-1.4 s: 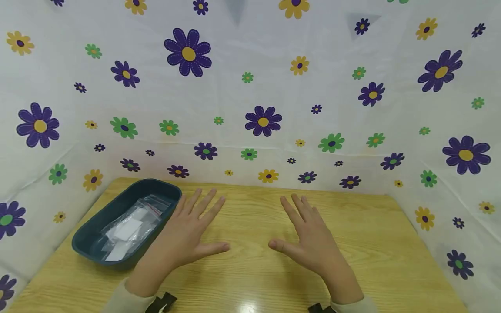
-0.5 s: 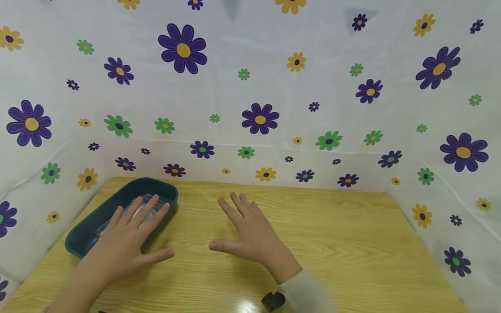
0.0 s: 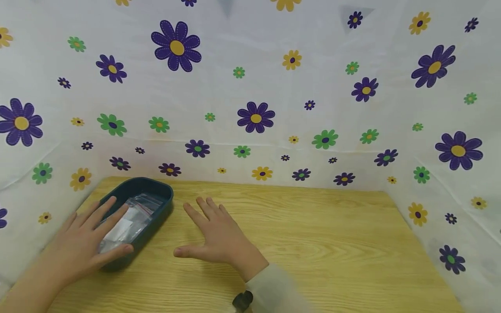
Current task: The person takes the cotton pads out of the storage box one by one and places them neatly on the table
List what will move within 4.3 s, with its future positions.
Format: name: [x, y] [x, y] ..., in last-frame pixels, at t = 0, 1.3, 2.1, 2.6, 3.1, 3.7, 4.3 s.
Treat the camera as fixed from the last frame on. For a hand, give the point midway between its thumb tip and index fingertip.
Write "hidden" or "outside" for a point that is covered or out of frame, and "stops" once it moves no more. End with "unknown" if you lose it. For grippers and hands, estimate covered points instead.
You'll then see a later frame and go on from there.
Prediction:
dark teal plastic storage box: [129, 220] [146, 222] [148, 221] [150, 220] [149, 221] [160, 221] [173, 222]
left hand: [131, 221] [130, 230] [130, 229] [134, 229] [134, 229] [144, 229] [156, 228]
right hand: [178, 221] [158, 235] [157, 228] stops

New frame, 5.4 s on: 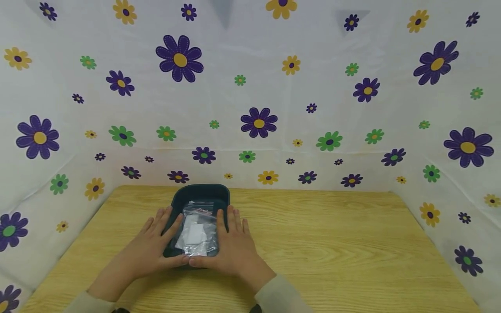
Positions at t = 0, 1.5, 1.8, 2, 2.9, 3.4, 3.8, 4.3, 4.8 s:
dark teal plastic storage box: [198, 225] [223, 218] [226, 216] stops
clear zip bag with white cotton pad: [199, 230] [199, 230] [199, 230] [199, 230] [199, 230] [225, 216] [222, 214] [224, 211] [229, 204]
right hand: [201, 228] [226, 221] unknown

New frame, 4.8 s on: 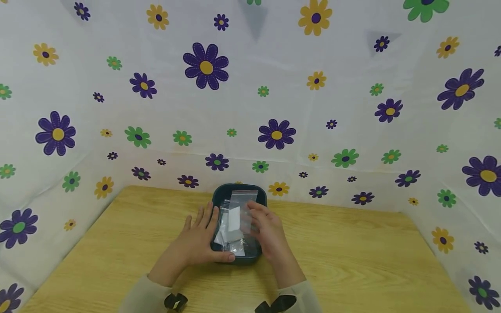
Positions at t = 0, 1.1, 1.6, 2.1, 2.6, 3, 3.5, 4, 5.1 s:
clear zip bag with white cotton pad: [242, 213] [252, 215] [255, 214] [259, 215] [265, 212] [270, 212] [277, 214] [285, 214] [287, 219]
right hand: [243, 203] [252, 201] [255, 199] [259, 200] [266, 197] [270, 198] [277, 200] [284, 201] [285, 207]

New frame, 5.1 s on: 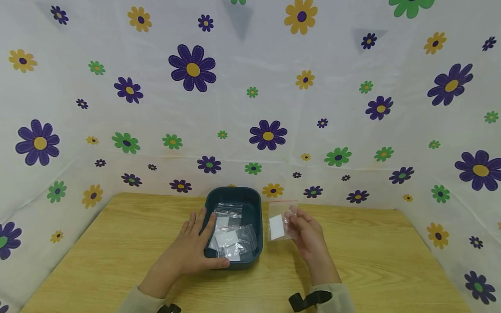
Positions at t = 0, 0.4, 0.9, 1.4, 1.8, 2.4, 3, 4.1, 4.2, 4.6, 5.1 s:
clear zip bag with white cotton pad: [283, 221] [284, 226] [284, 231] [280, 235] [278, 238] [272, 246] stops
clear zip bag with white cotton pad: [235, 237] [235, 237] [235, 237] [235, 237] [235, 237] [235, 237] [235, 237] [228, 235] [228, 235] [226, 231] [227, 226]
right hand: [280, 208] [279, 214] [279, 218] [279, 223] [279, 226] [282, 226] [280, 223] [217, 228] [216, 231] [217, 234] [220, 219]

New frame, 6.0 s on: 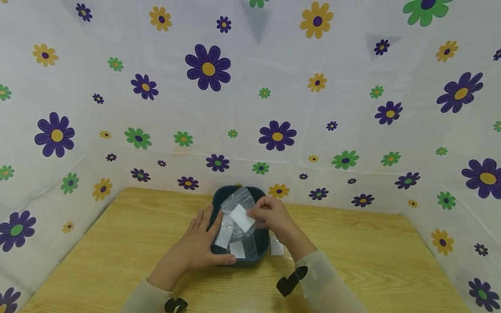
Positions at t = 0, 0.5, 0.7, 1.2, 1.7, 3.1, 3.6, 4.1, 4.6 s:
clear zip bag with white cotton pad: [241, 211] [251, 212] [247, 215] [251, 221] [255, 219] [290, 218] [298, 218] [308, 220] [313, 223]
right hand: [243, 209] [242, 204] [239, 203] [242, 205] [252, 204] [285, 206] [293, 206] [302, 208] [307, 207]

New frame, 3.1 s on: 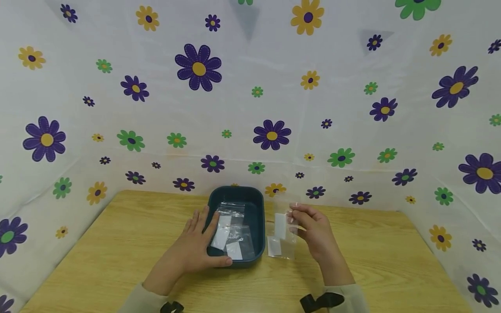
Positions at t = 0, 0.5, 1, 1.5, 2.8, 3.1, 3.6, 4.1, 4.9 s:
clear zip bag with white cotton pad: [287, 217] [295, 218] [305, 219] [311, 222] [312, 230] [310, 233] [311, 237] stops
right hand: [281, 206] [289, 206] [298, 207] [303, 207] [304, 215] [304, 218] [305, 222] [306, 228] [310, 227]

